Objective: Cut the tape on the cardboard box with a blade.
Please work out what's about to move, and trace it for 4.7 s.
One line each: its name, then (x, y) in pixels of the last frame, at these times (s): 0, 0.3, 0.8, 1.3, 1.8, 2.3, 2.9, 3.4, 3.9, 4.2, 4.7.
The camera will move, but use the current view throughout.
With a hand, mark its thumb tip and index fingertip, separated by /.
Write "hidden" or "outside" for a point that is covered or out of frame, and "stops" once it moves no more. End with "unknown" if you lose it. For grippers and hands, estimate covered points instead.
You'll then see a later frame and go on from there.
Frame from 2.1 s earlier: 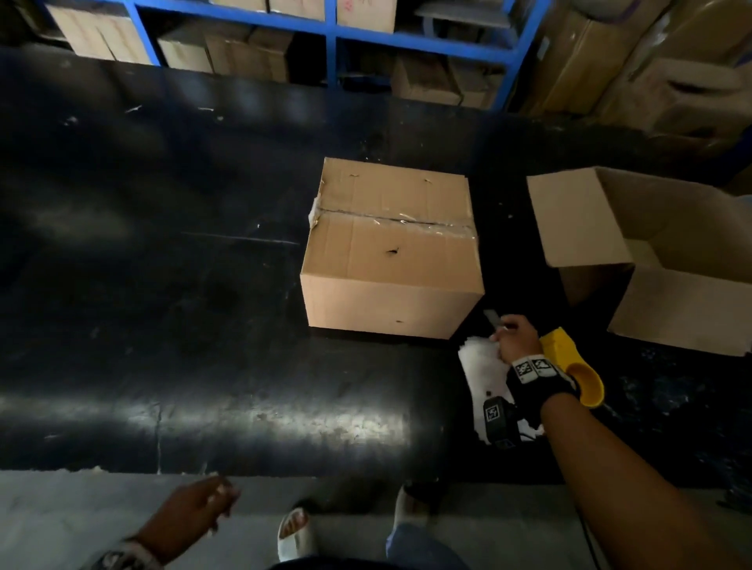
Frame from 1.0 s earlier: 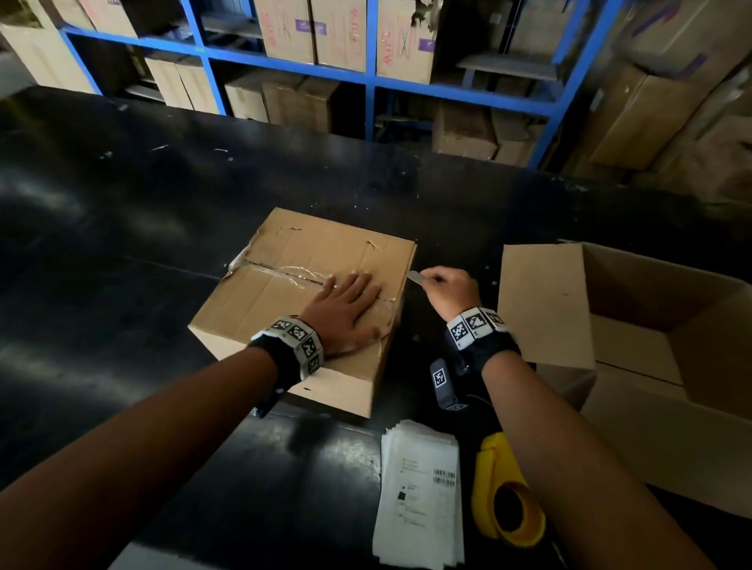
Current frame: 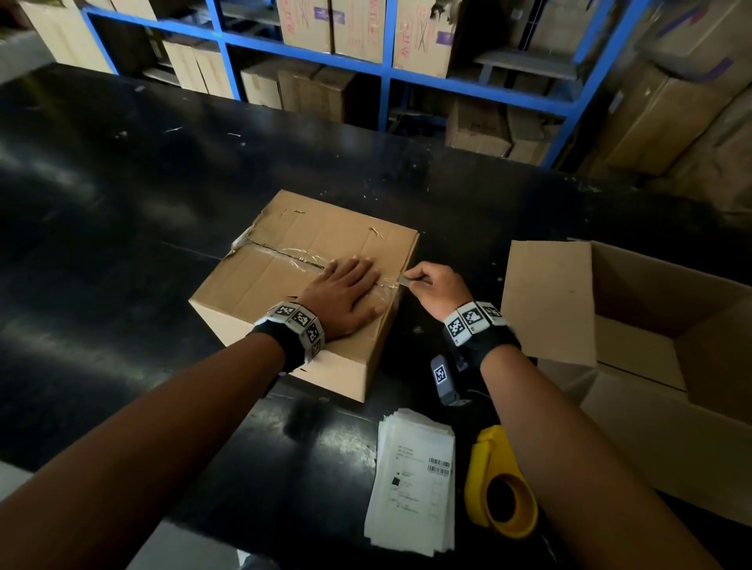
taped cardboard box with white label: (308, 290) (308, 290) (307, 293) (319, 261) (313, 256) (341, 267) (373, 256) stops
thin metal blade: (407, 281) (401, 293) (416, 289) (380, 248) (360, 234) (393, 247) (412, 258) (384, 283) (354, 297) (351, 295) (352, 290)
left hand: (381, 308)/(379, 267) (381, 304)/(379, 267) (349, 326)/(353, 277) (332, 295)/(326, 259) (263, 292)/(294, 253) (334, 316)/(350, 268) (377, 296)/(370, 269) (333, 283)/(347, 268) (331, 279)/(344, 274) (329, 276)/(337, 271) (330, 287)/(346, 278)
right hand: (409, 285)/(402, 281) (406, 297)/(397, 292) (428, 292)/(417, 285) (390, 254)/(381, 243) (365, 237)/(364, 226) (398, 251)/(396, 241) (418, 262)/(414, 253) (386, 289)/(384, 280) (359, 304)/(359, 295) (354, 302)/(355, 296) (357, 296)/(361, 297)

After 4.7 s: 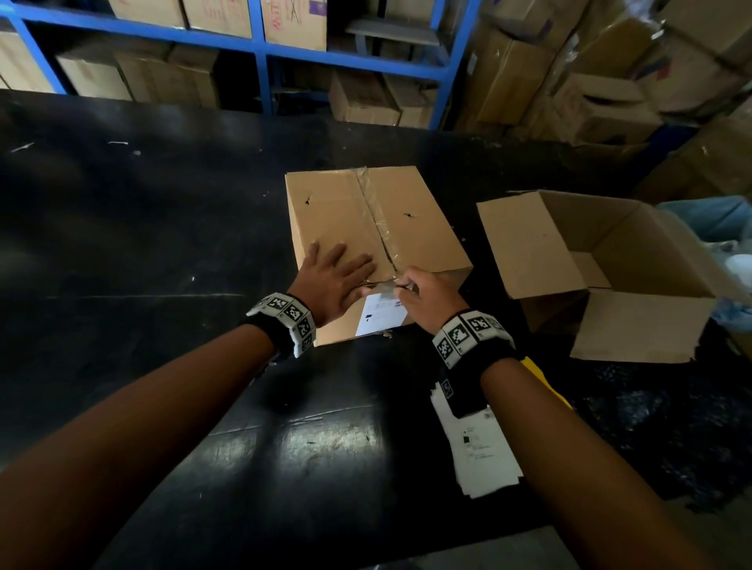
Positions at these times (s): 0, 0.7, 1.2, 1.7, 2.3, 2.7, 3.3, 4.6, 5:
thin metal blade: (389, 284) (390, 282) (395, 281) (403, 279) (416, 278) (418, 276) (439, 246) (351, 170) (351, 172)
left hand: (370, 288)/(365, 275) (372, 286)/(369, 272) (371, 285)/(373, 264) (371, 285)/(372, 263) (371, 286)/(372, 265) (370, 285)/(371, 266) (373, 280)/(368, 270) (348, 196)/(345, 176) (346, 196)/(345, 176)
right hand: (399, 289)/(399, 289) (401, 285)/(403, 289) (403, 282)/(407, 288) (411, 280)/(414, 286) (420, 280)/(426, 286) (425, 277)/(431, 285) (444, 251)/(438, 250) (357, 174)/(352, 173) (357, 177)/(354, 181)

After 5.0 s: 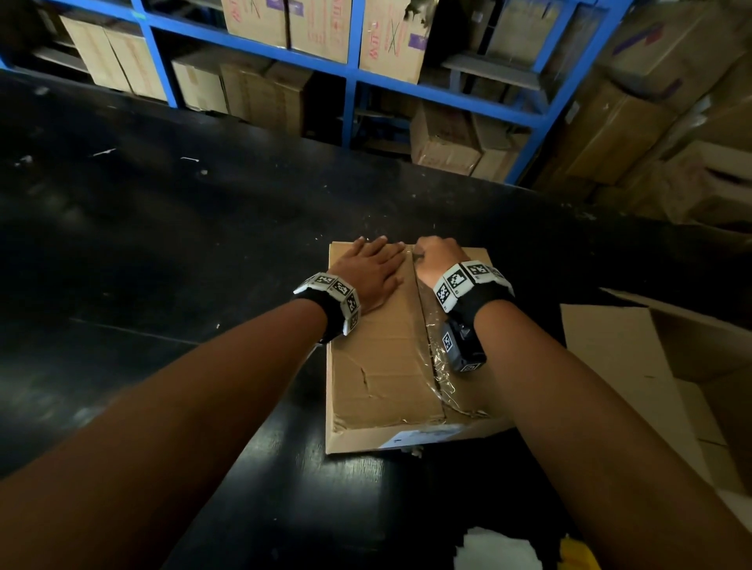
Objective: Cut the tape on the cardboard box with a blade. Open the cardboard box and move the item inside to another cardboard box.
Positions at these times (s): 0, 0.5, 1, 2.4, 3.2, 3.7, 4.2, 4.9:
taped cardboard box with white label: (414, 347) (414, 347) (414, 347) (414, 347) (414, 347) (410, 354) (336, 367) (360, 372)
thin metal blade: (415, 251) (422, 288) (430, 327) (442, 492) (402, 528) stops
left hand: (402, 277)/(406, 249) (399, 282)/(403, 258) (411, 365)/(402, 323) (418, 426)/(411, 372) (407, 433)/(399, 401) (377, 438)/(375, 396) (269, 386)/(260, 342) (284, 338)/(305, 318)
right hand: (421, 258)/(416, 258) (429, 292)/(422, 295) (440, 334)/(439, 328) (461, 510)/(458, 520) (472, 448)/(462, 445) (439, 395)/(439, 361) (351, 381)/(351, 357) (421, 401)/(432, 385)

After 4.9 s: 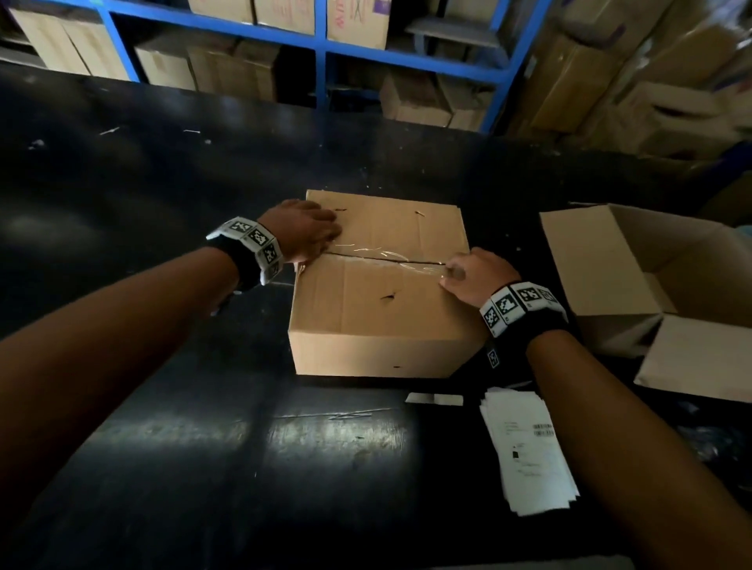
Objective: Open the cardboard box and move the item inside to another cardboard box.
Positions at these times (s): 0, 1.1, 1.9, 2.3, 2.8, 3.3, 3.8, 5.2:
taped cardboard box with white label: (385, 282) (407, 322) (390, 333) (387, 323) (387, 315) (374, 318) (382, 315) (392, 307)
left hand: (330, 244)/(341, 231) (378, 306)/(376, 279) (366, 345)/(346, 321) (350, 322)/(352, 288) (371, 318)/(376, 291) (390, 324)/(386, 304) (349, 262)/(350, 249) (318, 318)/(292, 284)
right hand: (444, 276)/(449, 269) (474, 306)/(469, 290) (465, 354)/(459, 347) (436, 275)/(420, 239) (467, 173)/(459, 149) (435, 241)/(432, 215) (417, 293)/(402, 271) (539, 289)/(531, 263)

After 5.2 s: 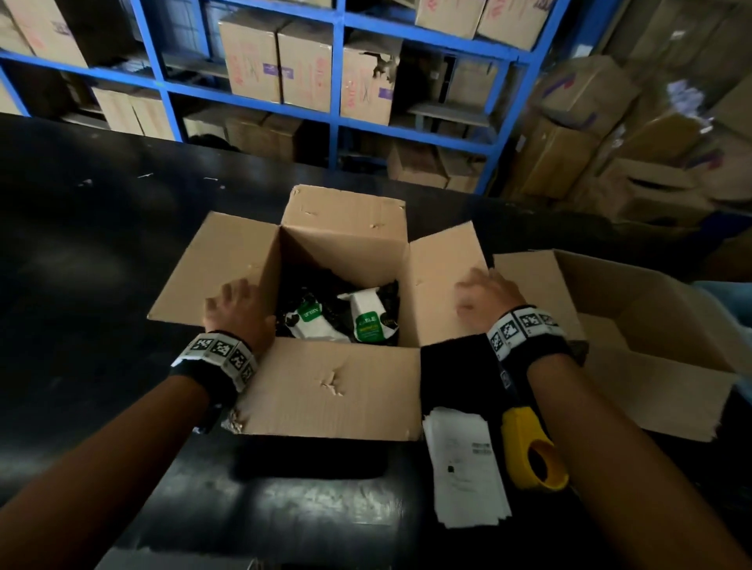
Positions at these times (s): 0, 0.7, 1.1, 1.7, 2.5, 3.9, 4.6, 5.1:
taped cardboard box with white label: (341, 317) (374, 300) stops
white and green pouch: (313, 322) (313, 322) (313, 322) (327, 316) (320, 303) (472, 288) (627, 289) (573, 319)
white and green pouch: (370, 315) (370, 315) (370, 315) (360, 315) (362, 307) (550, 276) (662, 293) (595, 329)
left hand: (274, 319)/(256, 290) (337, 271)/(335, 247) (350, 255)/(342, 240) (327, 327)/(317, 311) (328, 314)/(321, 290) (467, 276)/(463, 238) (618, 281)/(604, 254) (569, 313)/(556, 293)
right hand: (460, 305)/(459, 285) (390, 259)/(396, 249) (361, 269)/(368, 260) (349, 310)/(360, 293) (353, 302)/(364, 295) (534, 261)/(542, 262) (652, 283)/(651, 277) (589, 317)/(596, 311)

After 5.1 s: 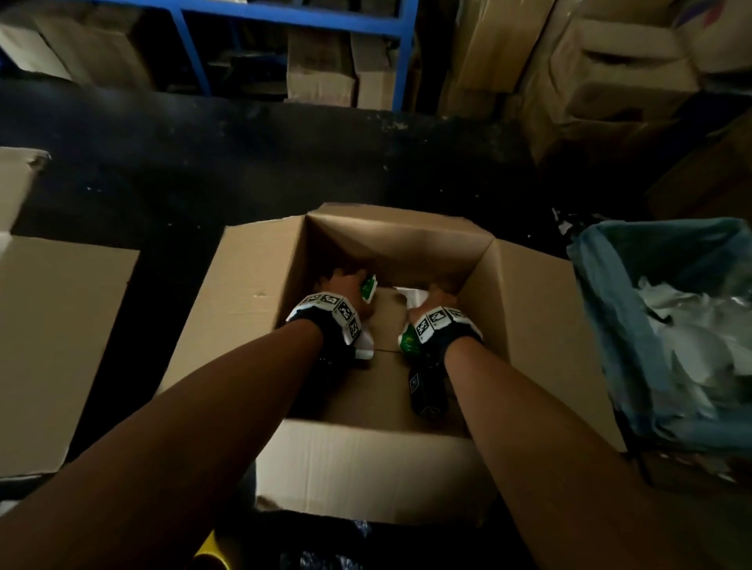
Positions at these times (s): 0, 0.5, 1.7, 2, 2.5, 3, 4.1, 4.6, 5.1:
white and green pouch: (362, 317) (363, 329) (345, 324) (345, 324) (345, 324) (345, 324) (345, 324) (345, 324) hidden
white and green pouch: (412, 321) (413, 328) (429, 332) (429, 332) (429, 332) (429, 332) (429, 332) (429, 332) hidden
bunch of black bubble wrap: (341, 548) (341, 548) (341, 548) (341, 548) (463, 559) outside (389, 332) (364, 160) (393, 296)
left hand: (369, 304)/(363, 269) (373, 299)/(357, 281) outside outside/(404, 539) outside/(432, 530) outside (353, 421)/(280, 321) (321, 171)/(282, 88) (362, 327)/(364, 294)
right hand: (405, 304)/(427, 290) (415, 290)/(433, 281) outside/(502, 547) outside/(474, 520) (516, 568)/(513, 514) outside (476, 357)/(492, 257) (420, 109)/(452, 25) (413, 311)/(412, 272)

